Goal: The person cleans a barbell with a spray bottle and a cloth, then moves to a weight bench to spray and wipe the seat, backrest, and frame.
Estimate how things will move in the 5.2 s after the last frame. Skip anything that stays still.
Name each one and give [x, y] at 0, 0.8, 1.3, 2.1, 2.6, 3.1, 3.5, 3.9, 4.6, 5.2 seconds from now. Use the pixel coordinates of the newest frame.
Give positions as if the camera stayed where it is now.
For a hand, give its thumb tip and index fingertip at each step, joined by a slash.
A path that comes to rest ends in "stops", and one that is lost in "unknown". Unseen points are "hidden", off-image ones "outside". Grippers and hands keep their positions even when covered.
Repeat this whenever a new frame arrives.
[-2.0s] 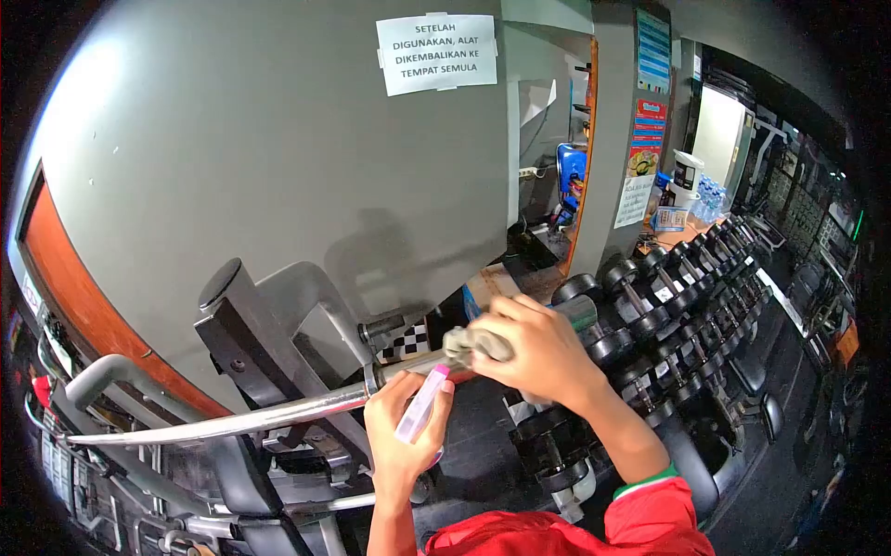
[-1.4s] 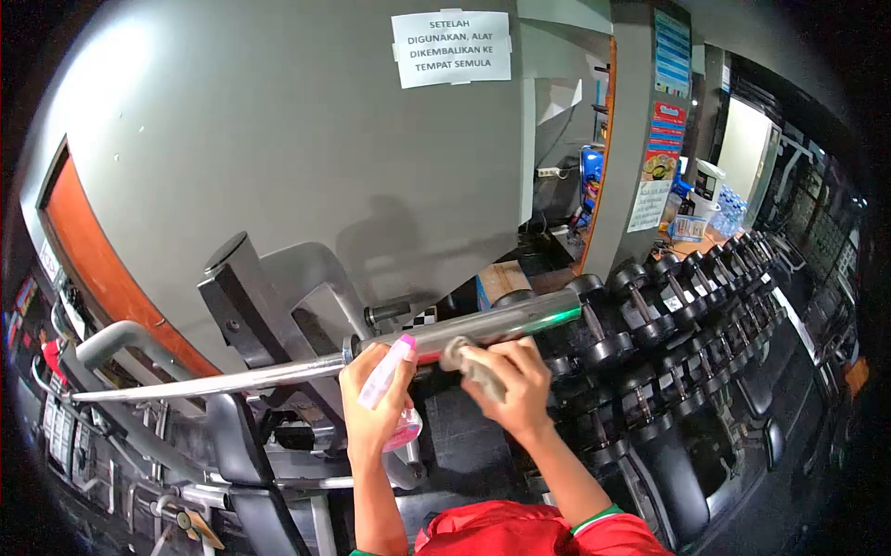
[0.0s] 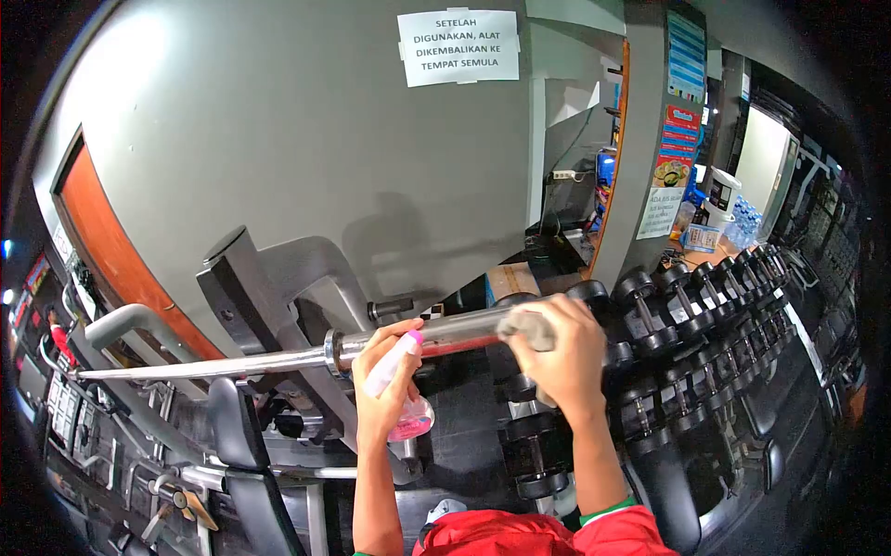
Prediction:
clear spray bottle with pink nozzle: [401, 393] [394, 378] [392, 382] [444, 376] [496, 360] [536, 346] [536, 347] [537, 345] [532, 357] [520, 368]
beige cleaning cloth: [529, 334] [477, 306] [530, 299] [501, 335] [587, 333] [563, 351] [556, 314] [545, 307] [552, 368] [568, 314]
left hand: [414, 343]/[422, 360] [420, 354]/[415, 362] [418, 356]/[414, 361] [458, 340]/[457, 348] [521, 328]/[507, 332] [563, 324]/[547, 318] [561, 338]/[550, 318] [557, 345]/[546, 326] [551, 339]/[543, 328] [537, 362]/[530, 343]
right hand: [518, 332]/[525, 314] [457, 311]/[468, 302] [501, 298]/[513, 298] [491, 352]/[492, 324] [584, 324]/[583, 305] [562, 330]/[554, 318] [555, 297]/[543, 288] [535, 287]/[515, 291] [543, 325]/[526, 330] [560, 322]/[567, 291]

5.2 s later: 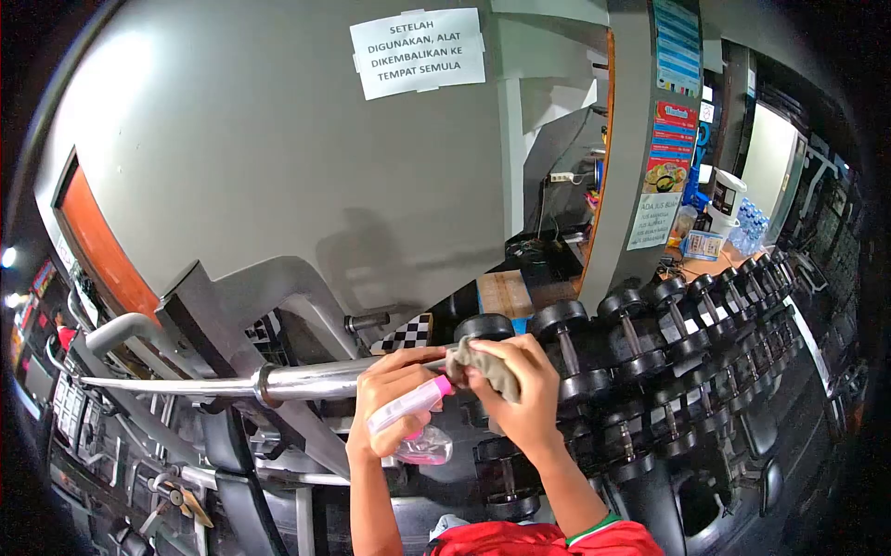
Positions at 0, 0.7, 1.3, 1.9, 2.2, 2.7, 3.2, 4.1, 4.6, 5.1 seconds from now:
clear spray bottle with pink nozzle: [416, 424] [418, 424] [431, 416] [429, 423] [402, 458] [248, 555] outside [207, 489] [194, 437] [194, 418]
beige cleaning cloth: [483, 367] [518, 379] [490, 389] [494, 400] [475, 443] [324, 531] [254, 541] [224, 457] [218, 426] [215, 425]
left hand: [431, 421]/[435, 396] [431, 421]/[439, 391] [447, 411]/[444, 392] [444, 415]/[444, 393] [413, 454]/[421, 434] [245, 544]/[254, 537] [201, 555]/[212, 552] [205, 484]/[210, 483] [192, 425]/[199, 423] [190, 403]/[200, 402]
right hand: [476, 374]/[480, 342] [513, 366]/[523, 352] [488, 369]/[485, 356] [488, 382]/[488, 368] [474, 430]/[471, 416] [314, 517]/[315, 506] [245, 522]/[244, 524] [221, 444]/[221, 444] [218, 423]/[220, 415] [213, 425]/[220, 418]

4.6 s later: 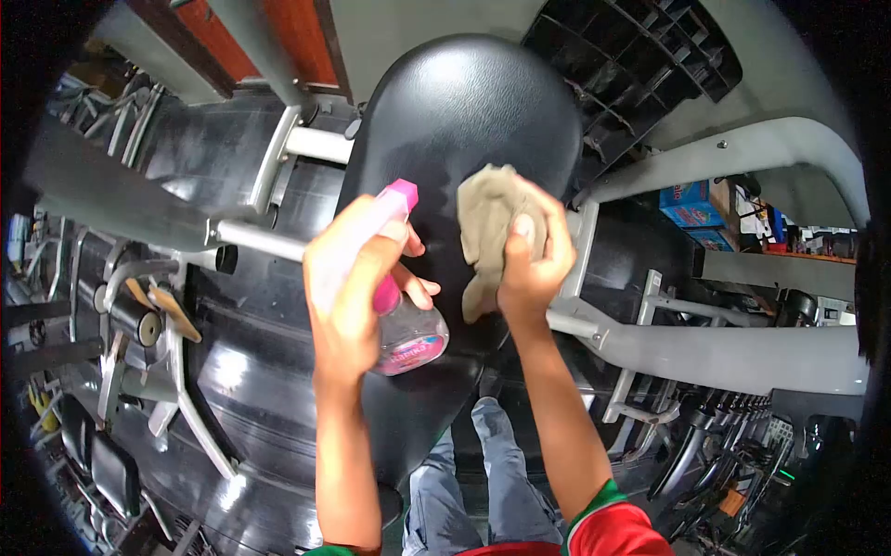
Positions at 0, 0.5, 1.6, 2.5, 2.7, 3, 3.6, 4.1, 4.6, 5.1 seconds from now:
clear spray bottle with pink nozzle: [393, 299] [377, 172] [350, 207] [353, 195] [354, 198] [354, 201] [366, 215] [458, 183] [467, 178] [479, 188]
beige cleaning cloth: [494, 229] [485, 221] [440, 60] [453, 40] [517, 45] [520, 45] [542, 87] [559, 127] [582, 108] [582, 124]
left hand: [389, 226]/[418, 209] [368, 86]/[401, 93] [294, 131]/[382, 159] [325, 142]/[384, 169] [326, 153]/[383, 172] [324, 150]/[382, 171] [325, 141]/[385, 161] [434, 148]/[460, 145] [417, 152]/[454, 154] [430, 181]/[465, 154]
right hand: [509, 217]/[514, 183] [492, 226]/[510, 193] [426, 60]/[431, 40] [431, 33]/[455, 27] [490, 28]/[512, 42] [499, 28]/[512, 28] [523, 86]/[522, 61] [545, 133]/[549, 98] [567, 83]/[576, 81] [577, 96]/[574, 103]

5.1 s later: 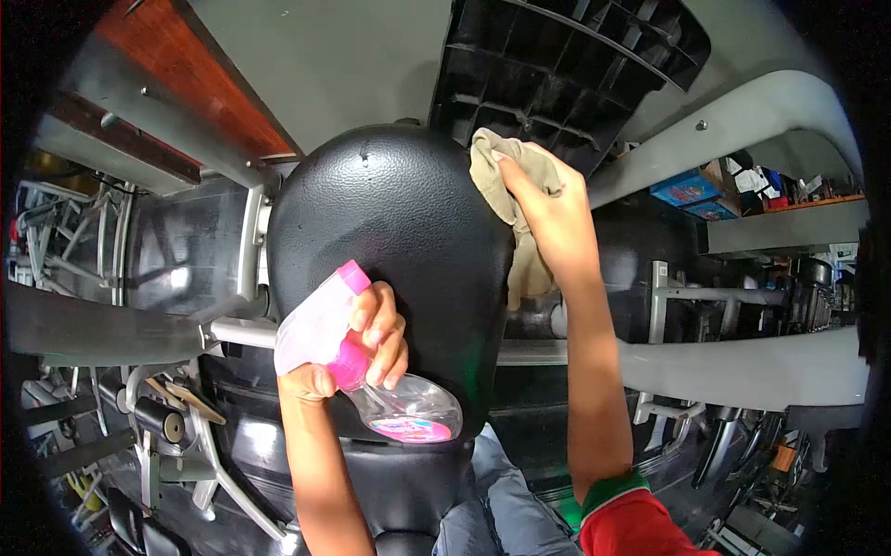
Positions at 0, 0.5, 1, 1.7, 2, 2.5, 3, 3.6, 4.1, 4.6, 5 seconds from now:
clear spray bottle with pink nozzle: [368, 375] [370, 379] [358, 404] [348, 434] [338, 440] [331, 455] [319, 453] [321, 451] [316, 457] stops
beige cleaning cloth: [512, 195] [524, 295] [494, 337] [429, 274] [451, 317] [399, 360] [348, 377] [308, 379] [266, 326] [274, 326] [285, 301]
left hand: [304, 409]/[357, 319] [312, 399]/[358, 326] [316, 330]/[370, 337] [310, 376]/[347, 371] [303, 398]/[340, 394] [327, 427]/[339, 415] [275, 412]/[321, 411] [283, 401]/[315, 401] [293, 417]/[313, 419] stops
right hand: [496, 163]/[500, 165] [517, 271]/[520, 263] [486, 338]/[492, 315] [430, 282]/[420, 245] [454, 321]/[430, 297] [412, 365]/[376, 351] [360, 379]/[323, 366] [312, 380]/[291, 366] [277, 334]/[274, 307] [271, 324]/[277, 301] [276, 303]/[273, 273]

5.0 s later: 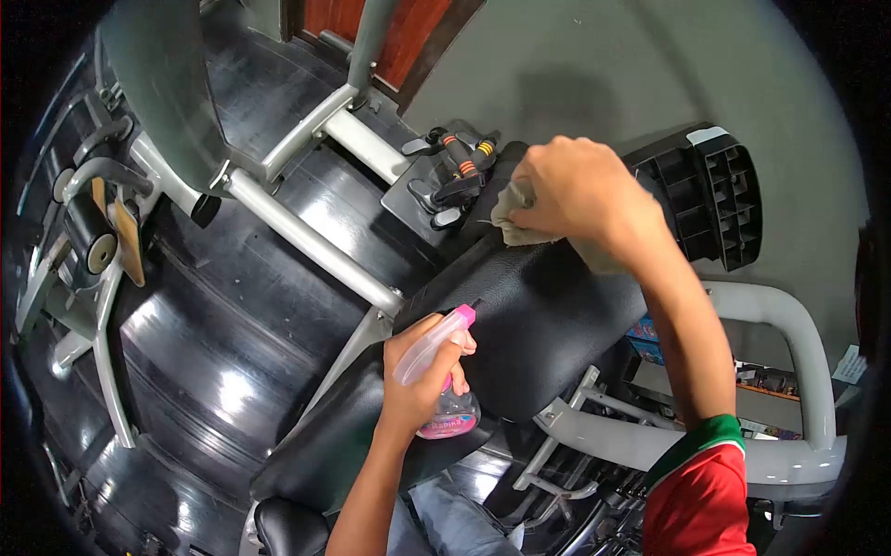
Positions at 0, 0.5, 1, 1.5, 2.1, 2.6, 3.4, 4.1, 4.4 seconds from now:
clear spray bottle with pink nozzle: [444, 385] [442, 391] [443, 391] [456, 394] [489, 402] [489, 401] [484, 427] [488, 422] [496, 423]
beige cleaning cloth: [532, 222] [578, 265] [578, 304] [585, 338] [626, 331] [599, 362] [579, 363] [562, 385] [535, 409]
left hand: [456, 332]/[467, 348] [446, 332]/[460, 353] [437, 323]/[458, 342] [457, 332]/[471, 342] [503, 361]/[501, 366] [505, 357]/[492, 369] [524, 379]/[523, 369] [513, 380]/[491, 389] [520, 386]/[496, 394]
right hand: [526, 217]/[534, 193] [574, 273]/[575, 249] [574, 312]/[584, 283] [581, 340]/[588, 325] [617, 331]/[634, 313] [594, 359]/[608, 345] [606, 339]/[602, 330] [576, 363]/[575, 358] [545, 391]/[544, 387]

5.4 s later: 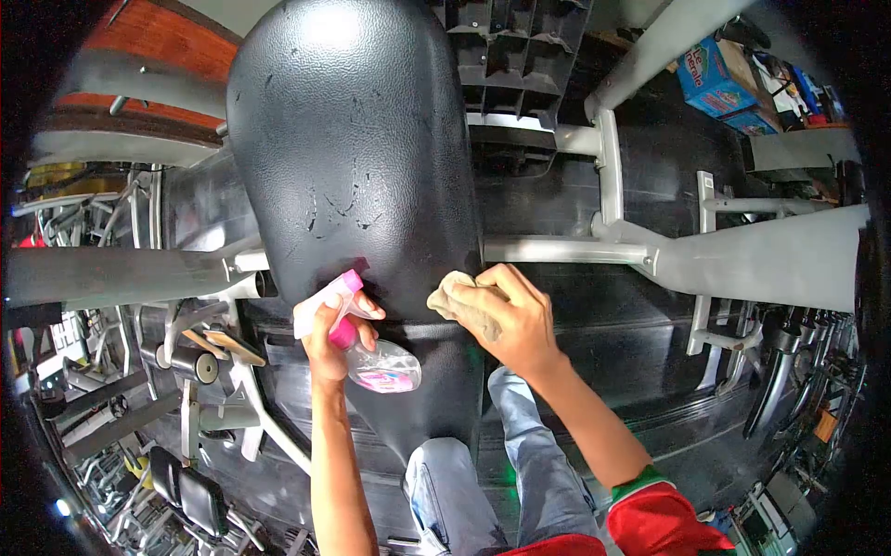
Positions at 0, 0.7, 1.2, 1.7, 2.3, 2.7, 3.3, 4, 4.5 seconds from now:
clear spray bottle with pink nozzle: [358, 342] [350, 344] [339, 346] [336, 361] [327, 367] [326, 367] [317, 374] [323, 385] [336, 393]
beige cleaning cloth: [466, 303] [435, 292] [396, 302] [364, 229] [314, 210] [333, 326] [285, 288] [265, 231] [285, 244]
left hand: [325, 295]/[366, 304] [325, 298]/[364, 306] [328, 300]/[360, 308] [321, 310]/[353, 322] [293, 324]/[325, 325] [295, 324]/[326, 319] [292, 340]/[320, 339] [303, 357]/[327, 355] [315, 368]/[342, 365]
right hand: [456, 306]/[450, 287] [426, 295]/[422, 275] [401, 302]/[380, 286] [362, 229]/[343, 209] [304, 210]/[298, 192] [341, 318]/[317, 309] [291, 289]/[271, 280] [259, 244]/[262, 214] [269, 256]/[273, 222]

